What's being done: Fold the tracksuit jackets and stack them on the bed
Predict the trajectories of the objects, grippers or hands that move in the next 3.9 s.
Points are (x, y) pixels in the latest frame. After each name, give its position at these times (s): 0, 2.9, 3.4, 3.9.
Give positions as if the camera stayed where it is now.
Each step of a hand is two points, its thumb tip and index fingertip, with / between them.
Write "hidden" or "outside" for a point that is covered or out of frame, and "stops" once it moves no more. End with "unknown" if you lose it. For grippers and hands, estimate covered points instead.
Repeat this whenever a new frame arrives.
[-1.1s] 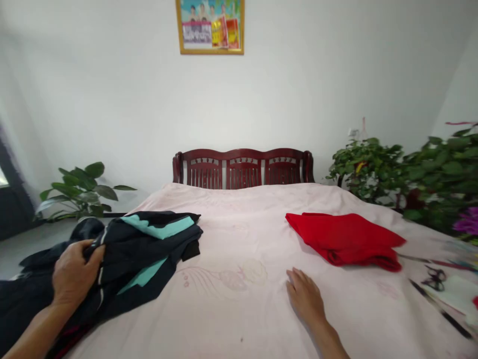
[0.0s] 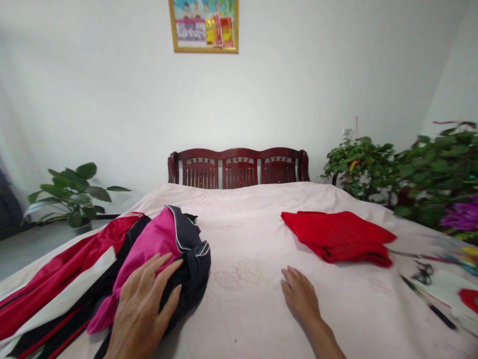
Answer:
navy tracksuit jacket with teal panels: (190, 265) (237, 283) (238, 284) (226, 283)
magenta and black tracksuit jacket: (146, 254) hidden (83, 270) (83, 270)
right hand: (286, 281)/(283, 271) (278, 267)/(277, 270) (264, 259)/(262, 261) (260, 289)/(261, 257)

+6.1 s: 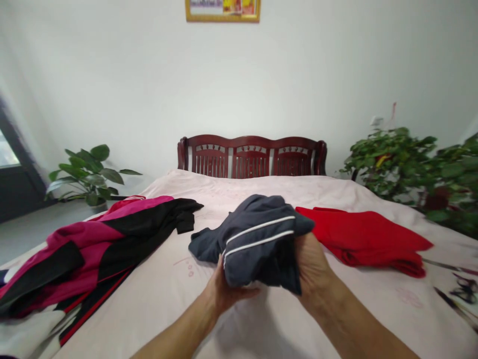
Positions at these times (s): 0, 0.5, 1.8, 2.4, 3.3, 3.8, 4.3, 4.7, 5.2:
navy tracksuit jacket with teal panels: (254, 239) (268, 211) (264, 273) (264, 265) (253, 260) (255, 258) (245, 261) (245, 262) (245, 266)
right hand: (284, 194)/(273, 186) (323, 193)/(312, 183) (334, 266)/(329, 254) (292, 234)/(295, 233) (284, 218)/(284, 218) (222, 318)/(213, 305) (250, 283)/(242, 284) (285, 242)/(283, 233) (277, 244)/(274, 236)

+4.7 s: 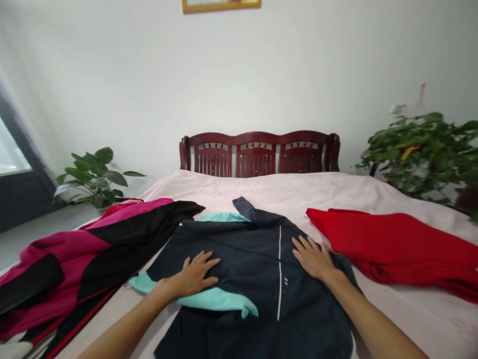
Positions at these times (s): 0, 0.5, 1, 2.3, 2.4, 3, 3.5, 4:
navy tracksuit jacket with teal panels: (250, 274) (249, 283) (250, 288) (246, 287) (246, 285) (247, 270) (242, 264) (247, 274)
left hand: (217, 279)/(221, 260) (191, 294)/(196, 301) (170, 356)/(186, 346) (173, 272)/(173, 270) (175, 245)/(171, 253) (208, 229)/(198, 223) (198, 208)/(193, 197) (200, 245)/(201, 234)
right hand: (296, 251)/(294, 239) (287, 253)/(283, 243) (253, 306)/(243, 291) outside (287, 326)/(263, 326) (283, 221)/(288, 215) (281, 209)/(282, 206) (300, 251)/(299, 238)

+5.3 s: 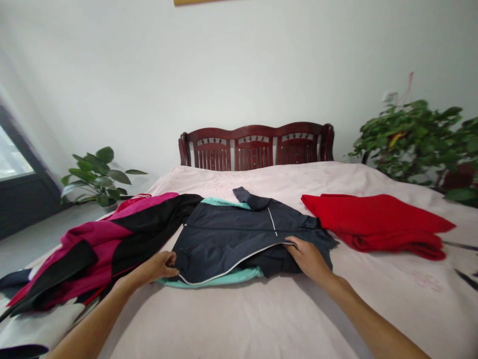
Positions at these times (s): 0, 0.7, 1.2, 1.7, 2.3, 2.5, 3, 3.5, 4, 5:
navy tracksuit jacket with teal panels: (243, 239) (246, 237) (248, 229) (251, 231) (248, 229) (249, 231) (249, 229) (249, 231) (247, 247) (252, 244)
left hand: (178, 270)/(171, 267) (184, 265)/(184, 248) (188, 240)/(195, 237) (202, 232)/(196, 234) (179, 215)/(177, 216) (184, 237)/(179, 236) (182, 233)/(179, 230) (191, 238)/(188, 239) (171, 267)/(167, 265) (186, 249)/(184, 239)
right hand: (285, 243)/(279, 242) (284, 238)/(281, 243) (287, 225)/(289, 230) (287, 231)/(290, 235) (289, 236)/(286, 231) (300, 248)/(290, 241) (310, 252)/(295, 245) (312, 262)/(291, 253) (314, 259)/(302, 260) (306, 261)/(308, 264)

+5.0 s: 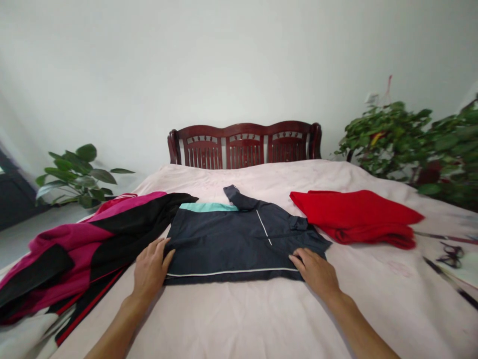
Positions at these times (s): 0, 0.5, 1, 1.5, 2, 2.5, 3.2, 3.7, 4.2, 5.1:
left hand: (173, 249)/(171, 238) (194, 275)/(196, 255) (192, 274)/(194, 255) (192, 274)/(193, 255) (191, 274)/(193, 255) (192, 274)/(193, 255) (191, 273)/(191, 255) (191, 273)/(191, 256) (190, 273)/(191, 256) (175, 280)/(191, 266)
right hand: (292, 255)/(294, 258) (315, 264)/(303, 257) (314, 260)/(307, 257) (323, 261)/(314, 252) (288, 272)/(288, 251) (297, 265)/(297, 248) (296, 263)/(299, 248) (297, 262)/(298, 248) (297, 263)/(297, 249) (317, 280)/(297, 258)

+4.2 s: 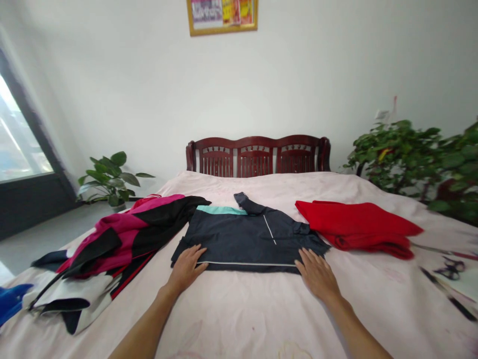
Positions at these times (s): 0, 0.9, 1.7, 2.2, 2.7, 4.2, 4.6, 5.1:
navy tracksuit jacket with teal panels: (248, 238) (249, 241) (248, 256) (245, 257) (243, 252) (247, 266) stops
left hand: (205, 263)/(206, 249) (193, 267)/(206, 256) (202, 276)/(212, 259) (210, 235)/(210, 227) (200, 226)/(206, 216) (228, 236)/(229, 242) (244, 222)/(249, 227) (203, 224)/(204, 227)
right hand: (297, 263)/(299, 252) (315, 278)/(298, 259) (286, 248)/(278, 238) (263, 227)/(262, 222) (264, 217)/(263, 209) (263, 226)/(261, 228) (275, 240)/(260, 236) (286, 240)/(273, 232)

